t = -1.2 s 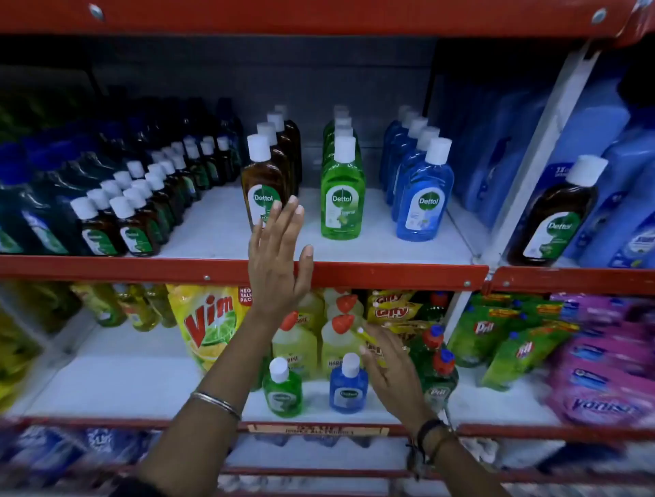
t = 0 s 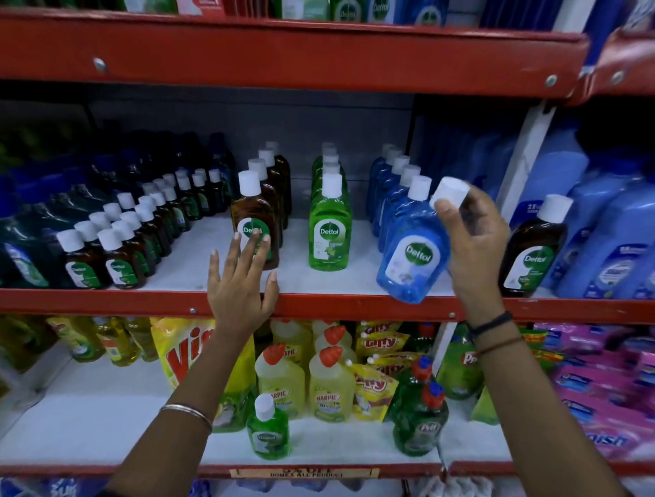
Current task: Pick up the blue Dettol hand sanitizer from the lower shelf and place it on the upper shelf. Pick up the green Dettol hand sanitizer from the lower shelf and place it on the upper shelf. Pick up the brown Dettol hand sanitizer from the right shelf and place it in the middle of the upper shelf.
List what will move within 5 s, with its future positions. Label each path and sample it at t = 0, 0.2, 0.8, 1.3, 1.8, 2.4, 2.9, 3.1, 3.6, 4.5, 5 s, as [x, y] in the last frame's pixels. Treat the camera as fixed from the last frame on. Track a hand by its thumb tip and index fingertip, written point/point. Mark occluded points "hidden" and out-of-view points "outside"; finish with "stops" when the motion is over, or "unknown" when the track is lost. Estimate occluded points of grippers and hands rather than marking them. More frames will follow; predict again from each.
green Dettol bottle: [268, 430] [268, 430] [268, 430] [268, 430] [275, 416] [342, 268] [323, 248] stops
brown Dettol bottle: [533, 252] [533, 252] [533, 252] [533, 252] [533, 252] [533, 252] [533, 252] [533, 252] [533, 252] [496, 260] [267, 236]
left hand: [271, 269]/[262, 235] [270, 269]/[262, 234] [270, 271]/[262, 236] [261, 275]/[254, 244] [261, 276]/[256, 246] [261, 277]/[254, 245] [260, 276]/[254, 244] [259, 277]/[254, 245] [258, 275]/[251, 246] [249, 276]/[242, 245] [213, 273]/[211, 246]
right hand: [443, 198]/[450, 184] [432, 193]/[437, 184] [425, 222]/[449, 204] [274, 398]/[281, 376] [272, 406]/[275, 382] [354, 211]/[358, 198] [324, 203]/[329, 188] [325, 210]/[334, 192] [558, 202]/[573, 195] [504, 185]/[540, 189] [248, 174]/[280, 174]

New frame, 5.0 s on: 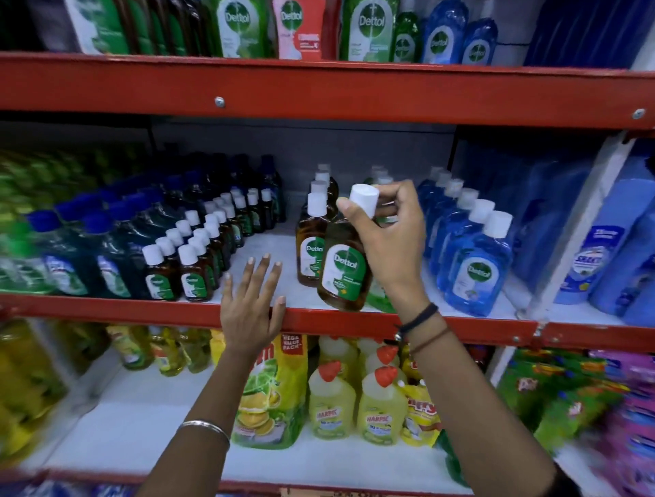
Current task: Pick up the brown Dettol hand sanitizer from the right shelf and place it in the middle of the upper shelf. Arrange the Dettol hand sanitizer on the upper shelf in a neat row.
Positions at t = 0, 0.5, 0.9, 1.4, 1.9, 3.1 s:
green Dettol bottle: [379, 294] [379, 294] [379, 294] [379, 294] [390, 266] [403, 268]
brown Dettol bottle: [347, 256] [319, 264] [320, 264] [309, 263] stops
left hand: [281, 289]/[276, 263] [281, 290]/[279, 262] [289, 263]/[295, 241] [267, 258]/[283, 232] [360, 270]/[365, 246] [489, 253]/[456, 232]
right hand: [341, 199]/[370, 199] [302, 216]/[325, 212] [341, 268]/[346, 251] [336, 255]/[327, 243] [422, 272]/[422, 247] [547, 280]/[524, 256]

